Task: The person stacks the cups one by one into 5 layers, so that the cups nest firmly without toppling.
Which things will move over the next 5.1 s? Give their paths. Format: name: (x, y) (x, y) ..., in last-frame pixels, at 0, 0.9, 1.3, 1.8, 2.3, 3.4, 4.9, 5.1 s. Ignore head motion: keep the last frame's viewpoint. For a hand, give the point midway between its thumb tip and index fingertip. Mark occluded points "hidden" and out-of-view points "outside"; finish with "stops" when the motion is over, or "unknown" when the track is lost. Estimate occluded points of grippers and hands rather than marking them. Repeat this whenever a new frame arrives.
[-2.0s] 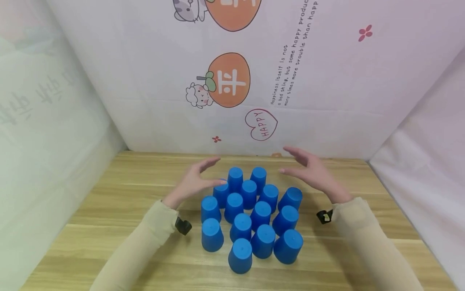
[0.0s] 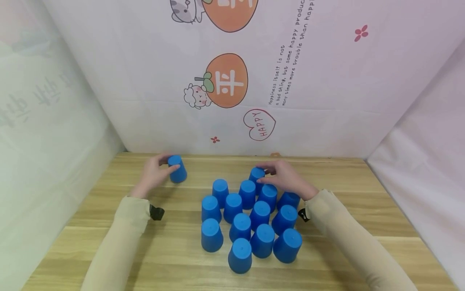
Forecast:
blue plastic cup: (256, 179) (247, 149) (215, 141) (197, 156) (197, 166) (190, 168) stops
right hand: (261, 173) (254, 143) (223, 134) (203, 148) (200, 157) (208, 135) (270, 193) (270, 192)

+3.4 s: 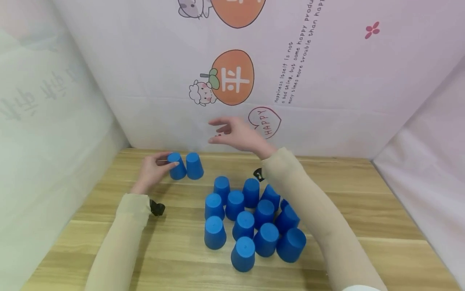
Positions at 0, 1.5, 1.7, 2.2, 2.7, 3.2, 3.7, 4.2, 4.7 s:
blue plastic cup: (270, 196) (271, 195) (271, 195) (268, 175) (245, 145) (227, 150) (217, 162) (212, 166) (212, 166)
blue plastic cup: (251, 192) (251, 192) (251, 192) (251, 192) (251, 192) (251, 192) (246, 190) (242, 188) (243, 187)
right hand: (213, 133) (275, 192) (274, 191) (273, 170) (251, 140) (232, 144) (222, 156) (217, 159) (217, 150)

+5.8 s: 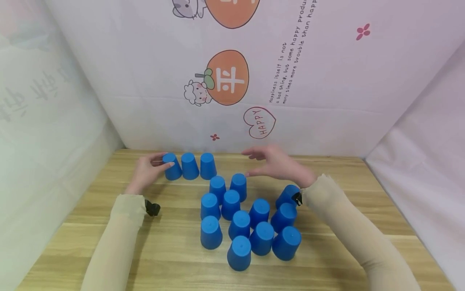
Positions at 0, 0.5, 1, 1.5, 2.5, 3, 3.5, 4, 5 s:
blue plastic cup: (238, 187) (238, 187) (238, 187) (235, 177) (225, 161) (226, 166) stops
right hand: (248, 165) (245, 179) (242, 181) (240, 169) (231, 153) (231, 158) (230, 151) (253, 134) (296, 175)

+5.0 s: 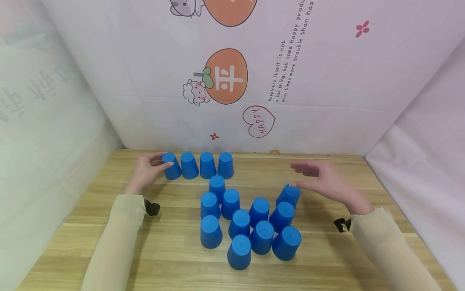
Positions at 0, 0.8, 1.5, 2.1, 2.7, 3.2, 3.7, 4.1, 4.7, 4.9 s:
blue plastic cup: (288, 196) (288, 196) (289, 195) (283, 192) (264, 178) (251, 169) (243, 166) stops
right hand: (295, 174) (294, 195) (294, 199) (289, 194) (269, 178) (255, 169) (246, 166) (248, 164) (270, 167) (278, 177)

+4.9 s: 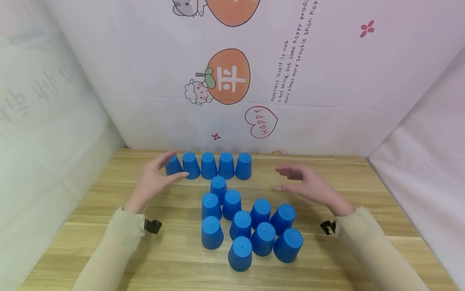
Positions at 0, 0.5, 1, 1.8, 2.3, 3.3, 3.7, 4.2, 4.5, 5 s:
blue plastic cup: (211, 206) (211, 206) (211, 206) (176, 152) (175, 147) stops
blue plastic cup: (283, 218) (283, 218) (283, 218) (282, 218) (283, 218) (284, 212) (281, 181) (261, 164) (253, 154) (244, 144)
left hand: (187, 162) (217, 197) (218, 205) (181, 151) (179, 142) (185, 149) (210, 169) (224, 184) stops
right hand: (281, 178) (287, 206) (287, 212) (288, 212) (288, 212) (290, 205) (289, 175) (267, 157) (258, 148) (247, 136)

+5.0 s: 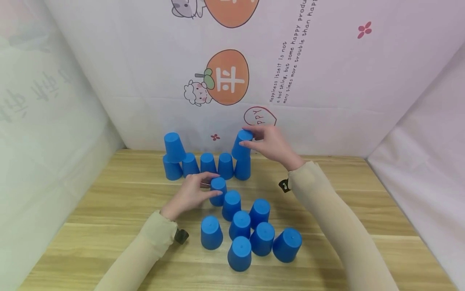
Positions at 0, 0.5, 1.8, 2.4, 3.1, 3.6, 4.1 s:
blue plastic cup: (218, 192) (218, 191) (218, 192) (218, 191) (218, 191) (217, 189) (202, 149)
left hand: (225, 185) (225, 185) (225, 185) (224, 185) (224, 185) (223, 181) (205, 143)
right hand: (246, 136) (240, 136) (249, 144) (258, 183) (262, 207) stops

